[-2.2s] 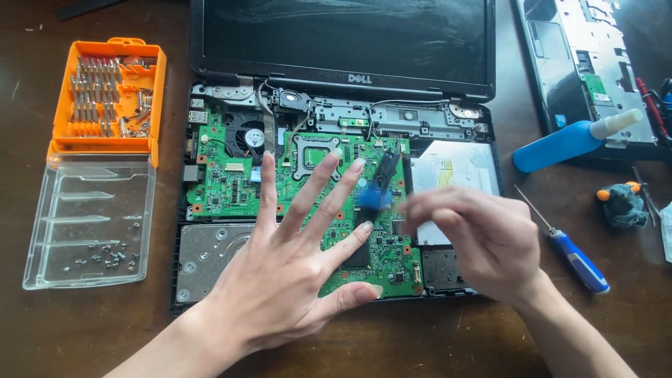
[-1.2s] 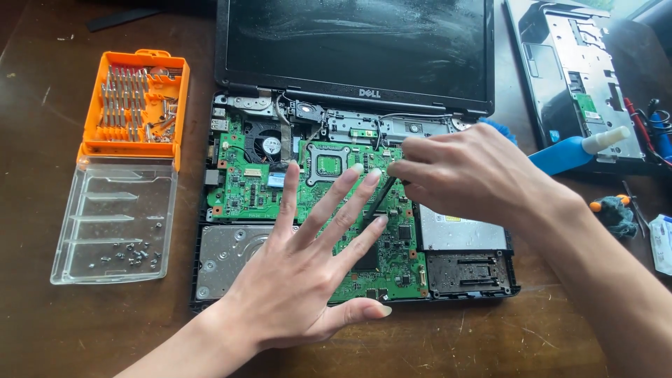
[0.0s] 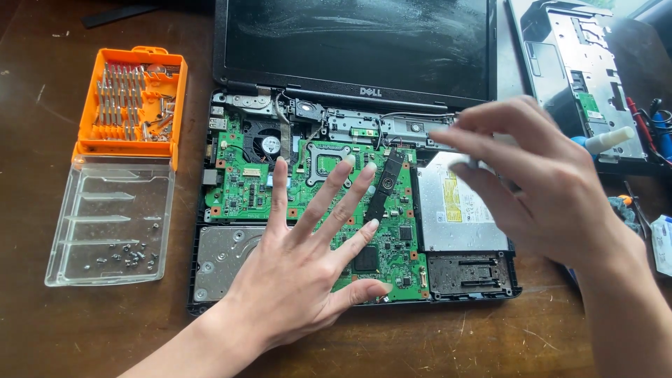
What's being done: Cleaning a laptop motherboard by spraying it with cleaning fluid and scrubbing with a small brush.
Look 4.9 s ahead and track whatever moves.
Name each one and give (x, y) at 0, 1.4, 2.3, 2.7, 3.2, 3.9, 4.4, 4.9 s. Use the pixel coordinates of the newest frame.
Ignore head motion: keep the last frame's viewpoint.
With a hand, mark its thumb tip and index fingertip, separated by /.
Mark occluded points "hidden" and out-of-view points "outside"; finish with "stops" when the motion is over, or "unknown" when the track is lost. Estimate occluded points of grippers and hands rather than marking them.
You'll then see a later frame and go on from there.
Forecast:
small brush with blue bristles and black handle: (472, 161) (448, 162) (420, 225) (438, 155) (390, 195) (356, 158) (314, 213) (266, 130)
long black plastic speaker bar: (385, 188) (385, 188) (377, 188) (391, 186) (388, 202) stops
left hand: (390, 296)/(381, 220) (390, 296)/(384, 220) (388, 281)/(355, 187) (387, 295)/(379, 198) (347, 273)/(317, 157) (150, 226)/(248, 146) (112, 229)/(198, 131) (68, 231)/(163, 139)
right hand: (457, 162)/(436, 130) (444, 157)/(441, 154) (432, 246)/(411, 232) (450, 166)/(439, 159) (395, 207)/(380, 200) (361, 168)/(350, 164) (313, 203)/(311, 226) (255, 107)/(265, 131)

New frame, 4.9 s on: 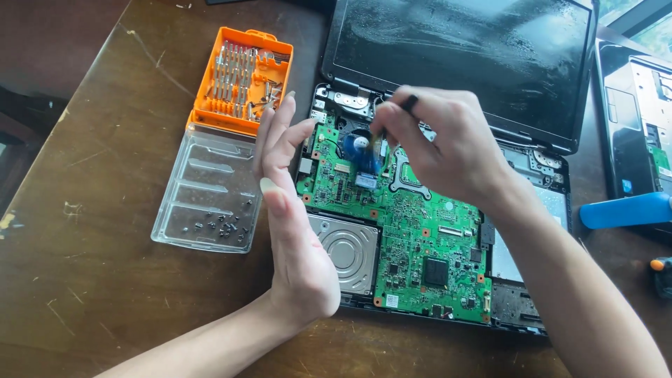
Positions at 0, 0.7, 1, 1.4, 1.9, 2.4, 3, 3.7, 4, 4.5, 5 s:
small brush with blue bristles and black handle: (382, 132) (387, 104) (424, 111) (409, 122) (416, 124) (406, 128) (361, 113) (347, 94) (349, 95) (351, 98) (336, 141)
left hand: (273, 199)/(313, 126) (286, 186)/(326, 127) (293, 184)/(333, 129) (302, 182)/(340, 131) (301, 183)/(340, 131) (304, 181)/(341, 133) (294, 185)/(316, 123) (291, 185)/(318, 123) (292, 183)/(323, 126) (282, 183)/(313, 127) (272, 183)/(306, 125)
right hand: (382, 109)/(377, 132) (394, 85)/(392, 100) (430, 88)/(422, 104) (411, 115)/(409, 124) (410, 145)/(414, 137) (413, 131)/(405, 134) (364, 84)/(365, 102) (343, 67)/(351, 89) (330, 78)/(355, 92) (339, 72)/(359, 99) (321, 138)/(336, 146)

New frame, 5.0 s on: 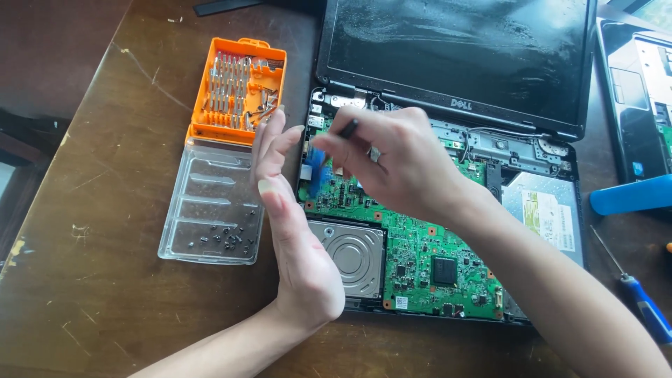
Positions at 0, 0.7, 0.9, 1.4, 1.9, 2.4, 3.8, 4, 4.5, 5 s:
small brush with blue bristles and black handle: (332, 148) (331, 130) (348, 122) (377, 169) (440, 225) (478, 226) (541, 131) (598, 146) (587, 144) (529, 131)
left hand: (267, 199)/(300, 135) (271, 200)/(298, 131) (272, 196)/(304, 131) (281, 198)/(311, 133) (293, 197)/(321, 137) (300, 197)/(329, 138) (308, 189)/(333, 138) stops
right hand: (317, 146)/(332, 152) (326, 116)/(340, 134) (343, 114)/(348, 119) (382, 180)/(372, 178) (444, 218)/(429, 234) (485, 212)/(477, 223) (560, 112)/(539, 124) (605, 116)/(602, 151) (606, 113)/(600, 144) (526, 102)/(536, 130)

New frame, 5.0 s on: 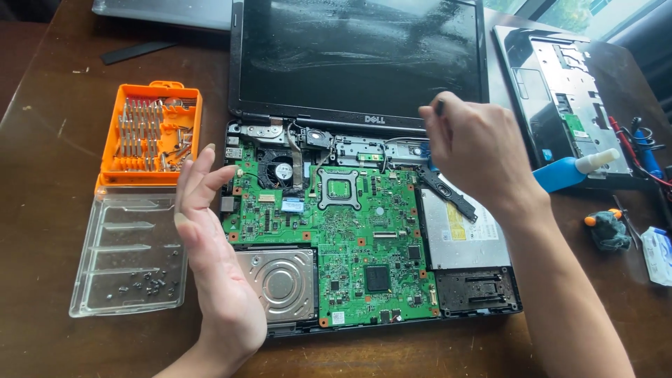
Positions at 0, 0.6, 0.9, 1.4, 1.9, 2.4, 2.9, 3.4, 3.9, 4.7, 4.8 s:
small brush with blue bristles and black handle: (433, 136) (362, 136) (360, 133) (326, 133) (373, 84) (312, 87) (488, 106) (500, 145) (496, 142) (509, 159) (511, 159)
left hand: (180, 232)/(233, 172) (177, 234)/(231, 172) (178, 235)/(217, 162) (182, 234)/(222, 165) (182, 230)/(224, 166) (178, 235)/(231, 171) (185, 233)/(237, 171) stops
right hand: (424, 111)/(439, 134) (357, 116)/(368, 135) (353, 111)/(367, 131) (326, 121)/(326, 133) (369, 55)/(383, 80) (312, 49)/(319, 80) (477, 88)/(478, 104) (496, 126)/(491, 159) (494, 126)/(495, 145) (513, 141)/(504, 159) (523, 138)/(510, 160)

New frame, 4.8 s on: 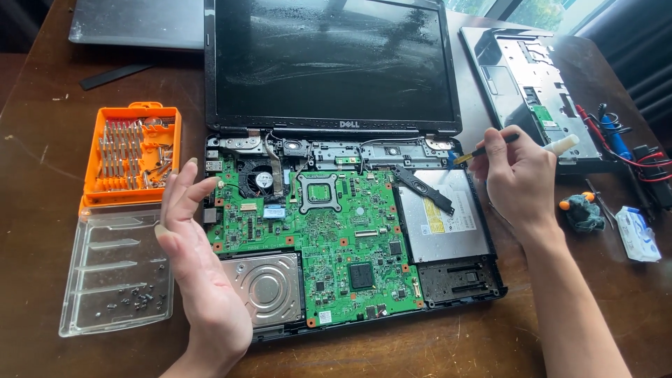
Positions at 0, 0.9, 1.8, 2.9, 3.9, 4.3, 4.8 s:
small brush with blue bristles and black handle: (479, 151) (500, 156) (349, 208) (24, 297) (40, 279) (46, 272) (65, 244)
left hand: (162, 242)/(215, 183) (196, 231)/(224, 186) (176, 306)/(37, 265) (153, 309)/outside stops
right hand: (488, 130)/(478, 152) (535, 131)/(512, 148) (356, 211)/(354, 200) outside/(9, 281) (84, 251)/(20, 253) (69, 271)/(35, 262) (9, 258)/(56, 252)

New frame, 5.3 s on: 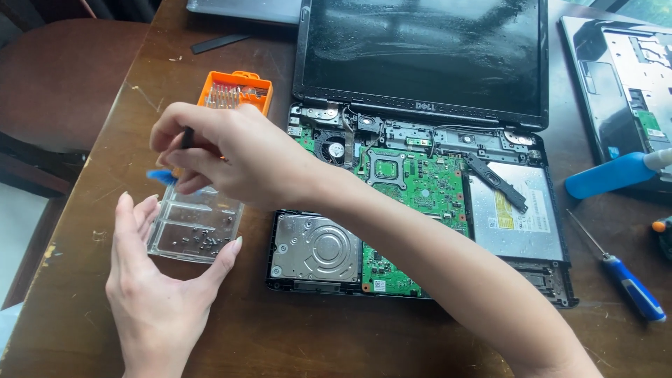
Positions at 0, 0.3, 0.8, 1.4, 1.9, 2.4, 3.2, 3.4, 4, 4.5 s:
small brush with blue bristles and black handle: (178, 160) (187, 144) (195, 150) (172, 195) (160, 207) (147, 221) (187, 149) (171, 205) (179, 134) (334, 211)
left hand: (235, 244)/(124, 195) (236, 244)/(126, 194) (236, 244)/(124, 195) (234, 243)/(124, 196) (236, 245)/(126, 194) (227, 249)/(149, 208) (237, 245)/(126, 196) (236, 242)/(127, 190) (237, 244)/(124, 196) (238, 243)/(124, 196)
right hand: (167, 157)/(169, 156) (169, 140)/(184, 131) (176, 137)/(184, 128) (195, 186)/(154, 171) (204, 140)/(174, 127) (132, 223)/(143, 209) (193, 154)/(170, 123) (150, 193)/(160, 190) (167, 138)/(188, 126) (332, 208)/(333, 206)

